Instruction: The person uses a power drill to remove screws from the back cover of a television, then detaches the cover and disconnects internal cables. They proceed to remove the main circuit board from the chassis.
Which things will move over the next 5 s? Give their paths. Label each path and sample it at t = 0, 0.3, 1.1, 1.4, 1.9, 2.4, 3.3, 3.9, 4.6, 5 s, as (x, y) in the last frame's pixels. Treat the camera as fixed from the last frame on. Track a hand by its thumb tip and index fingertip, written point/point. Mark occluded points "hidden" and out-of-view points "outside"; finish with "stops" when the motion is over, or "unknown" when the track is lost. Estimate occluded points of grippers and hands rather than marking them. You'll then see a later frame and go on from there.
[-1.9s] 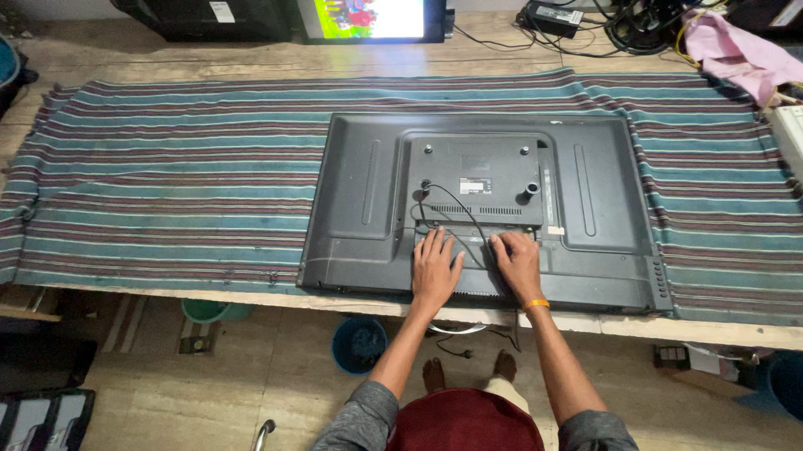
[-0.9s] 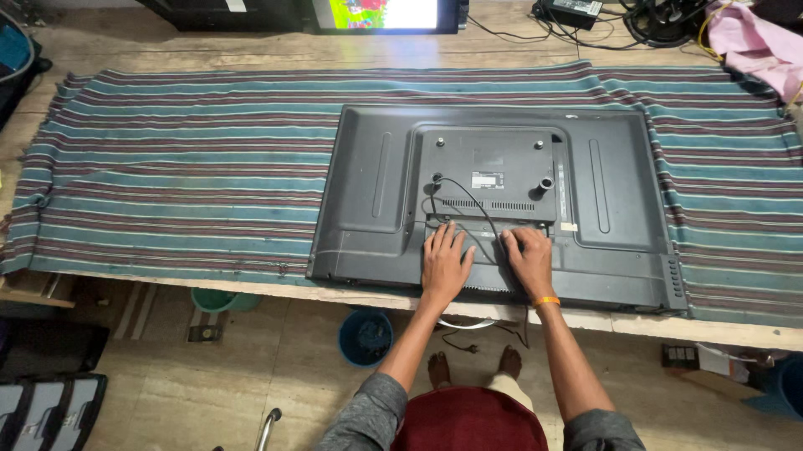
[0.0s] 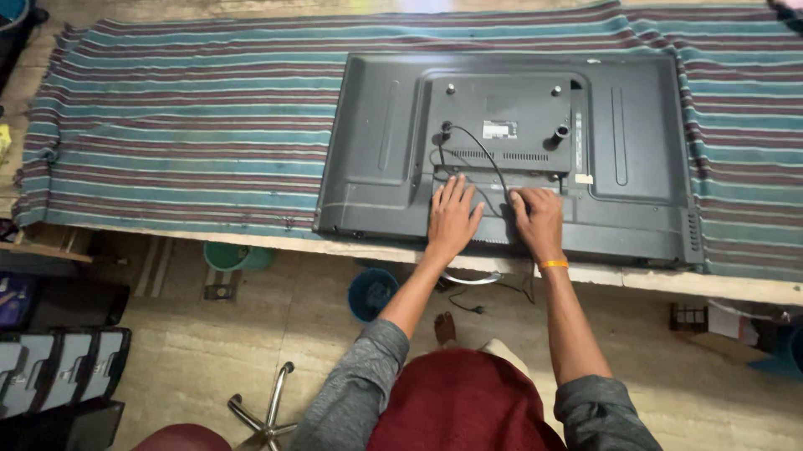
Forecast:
blue and black cordless drill: hidden hidden (466, 332) (466, 332) (466, 324) (465, 319) (626, 449) (668, 288) (422, 64) (437, 46)
wooden tool drawer with metal handle: (472, 276) (474, 276) (474, 321) (472, 333) (471, 337) (473, 333) (478, 352) (463, 315) (454, 234) (454, 234)
black power cord: (503, 185) (503, 185) (503, 185) (503, 185) (503, 185) (503, 185) (460, 249) (488, 247) (500, 190) (500, 190)
left hand: (482, 205)/(472, 184) (483, 221)/(474, 193) (450, 348)/(438, 329) (448, 390)/(435, 371) (450, 398)/(437, 384) (452, 403)/(439, 383) (442, 361)/(450, 369) (492, 370)/(469, 365) (447, 188)/(460, 184) (453, 164)/(463, 162)
right hand: (513, 194)/(515, 192) (467, 278)/(469, 273) (505, 339)/(502, 334) (495, 341)/(493, 329) (443, 316)/(467, 293) (449, 322)/(472, 296) (588, 409)/(578, 364) (639, 326)/(637, 296) (499, 223)/(506, 178) (508, 149)/(503, 123)

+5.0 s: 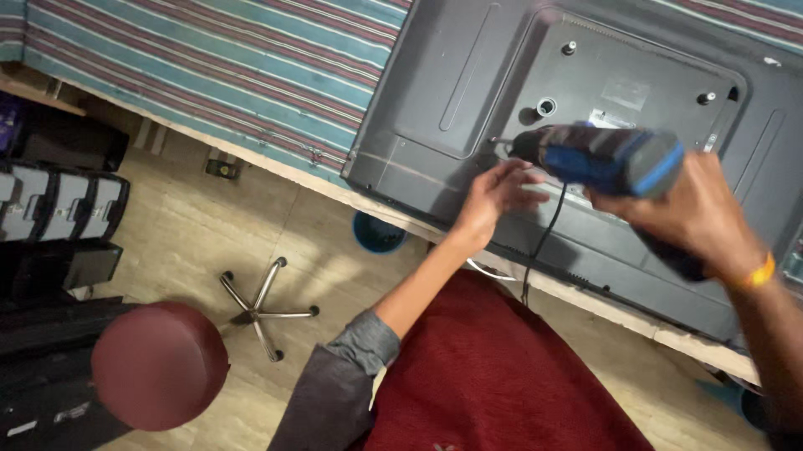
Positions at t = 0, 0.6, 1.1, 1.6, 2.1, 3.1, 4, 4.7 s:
blue and black cordless drill: (609, 165) (574, 7) outside outside outside outside outside outside
left hand: (516, 168)/(530, 165) (462, 143)/(463, 138) (489, 141)/(501, 112) (490, 71)/(501, 66) (483, 59)/(492, 56) (545, 47)/(564, 45) (659, 39)/(675, 58) (699, 87)/(700, 86)
right hand: (601, 203)/(611, 155) (559, 127)/(581, 107) (576, 126)/(596, 99) (682, 83)/(706, 51) (750, 59)/(800, 48) (761, 2)/outside outside outside

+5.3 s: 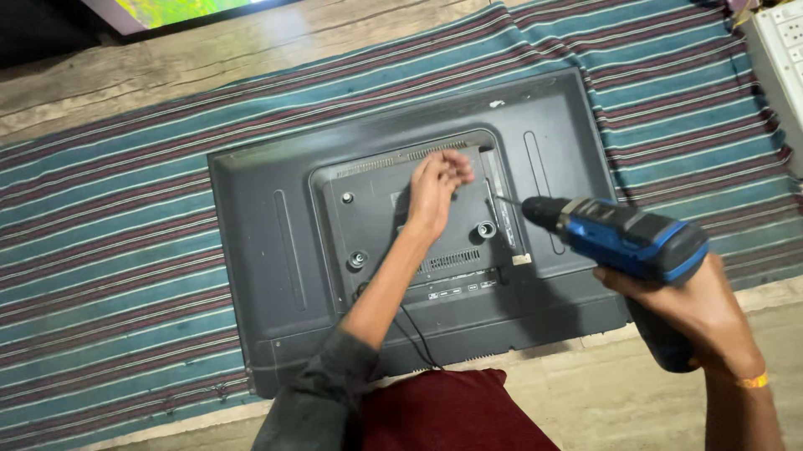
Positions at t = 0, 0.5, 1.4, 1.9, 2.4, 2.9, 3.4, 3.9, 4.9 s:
blue and black cordless drill: (631, 244) (607, 245) (638, 235) (642, 375) (572, 354) (534, 311) (542, 289) (653, 386) (640, 390)
left hand: (441, 157)/(454, 159) (456, 203)/(469, 204) (463, 261)/(478, 259) (461, 286)/(474, 291) (451, 294)/(460, 289) (461, 299)/(474, 298) (448, 291)/(464, 292) (480, 292)/(491, 300) (506, 311)/(519, 310)
right hand: (600, 276)/(614, 244) (582, 276)/(602, 258) (633, 283)/(655, 248) (610, 414)/(624, 346) (549, 389)/(565, 330) (541, 345)/(530, 288) (560, 339)/(562, 300) (629, 427)/(649, 373) (613, 419)/(633, 377)

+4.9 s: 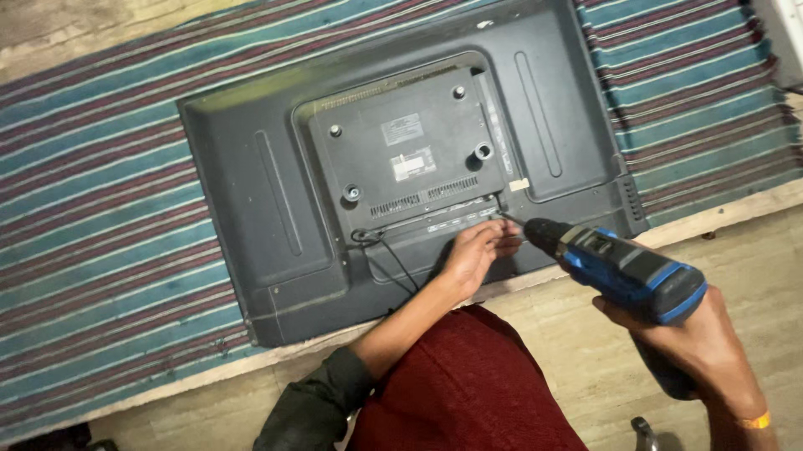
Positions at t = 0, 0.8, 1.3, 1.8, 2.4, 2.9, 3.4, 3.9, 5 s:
blue and black cordless drill: (627, 276) (519, 252) (500, 217) (609, 289) (623, 252) (609, 238) (620, 259) (611, 251) (613, 204)
left hand: (496, 229)/(509, 227) (445, 233)/(454, 230) (440, 238)/(452, 234) (455, 223)/(470, 229) (510, 214)/(524, 212) (509, 212)/(521, 208) (506, 222)/(520, 218) (506, 212)/(519, 210) (504, 222)/(517, 216)
right hand: (602, 304)/(621, 267) (512, 285)/(508, 221) (507, 256)/(498, 200) (591, 323)/(602, 255) (599, 283)/(619, 271) (595, 268)/(612, 243) (601, 294)/(624, 258) (589, 284)/(614, 243) (609, 237)/(611, 201)

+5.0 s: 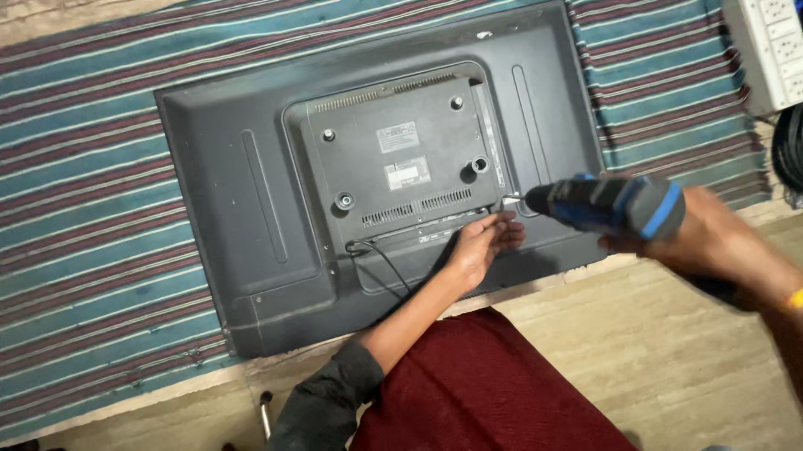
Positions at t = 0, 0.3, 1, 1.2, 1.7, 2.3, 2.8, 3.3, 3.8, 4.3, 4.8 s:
blue and black cordless drill: (615, 209) (627, 257) (620, 269) (615, 256) (612, 187) (685, 278) outside (718, 155) (700, 128) (670, 146) (670, 146)
dark grey TV back cover: (400, 160) (400, 160) (400, 160) (400, 160) (400, 160) (400, 160) (400, 160) (400, 160) (400, 160) (400, 160) (414, 149)
left hand: (501, 223)/(514, 217) (510, 217)/(523, 218) (511, 209)/(523, 214) (511, 208)/(523, 212) (504, 215)/(515, 217) (513, 203)/(525, 207) (512, 211)/(516, 211) (605, 201)/(609, 198) (658, 186)/(677, 171) (308, 231)/(284, 229) (369, 247)/(329, 227)
right hand: (612, 243)/(611, 205) (605, 286)/(627, 271) (594, 296)/(615, 249) (597, 289)/(611, 230) (613, 233)/(633, 214) (658, 314)/(668, 289) (757, 273)/(787, 256) (736, 165)/(729, 123) (705, 163)/(705, 115) (490, 187)/(497, 160) (504, 168)/(510, 159)

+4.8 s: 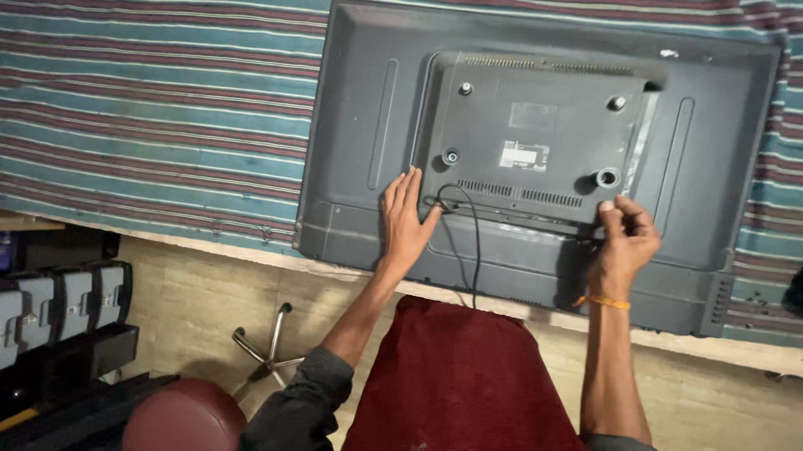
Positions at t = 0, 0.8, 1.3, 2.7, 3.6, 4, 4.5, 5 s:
dark grey TV back cover: (529, 140) (538, 145) (535, 144) (338, 143) (335, 151) (329, 151) stops
left hand: (437, 208)/(415, 170) (416, 170)/(401, 145) (428, 154)/(413, 150) (252, 189)/(255, 198) (239, 163)/(249, 174) stops
right hand: (604, 205)/(614, 200) (609, 221)/(614, 220) (602, 218)/(602, 220) (409, 171)/(416, 156) (544, 205)/(574, 172) (541, 202)/(569, 172) (555, 190)/(572, 171) (562, 171)/(568, 155)

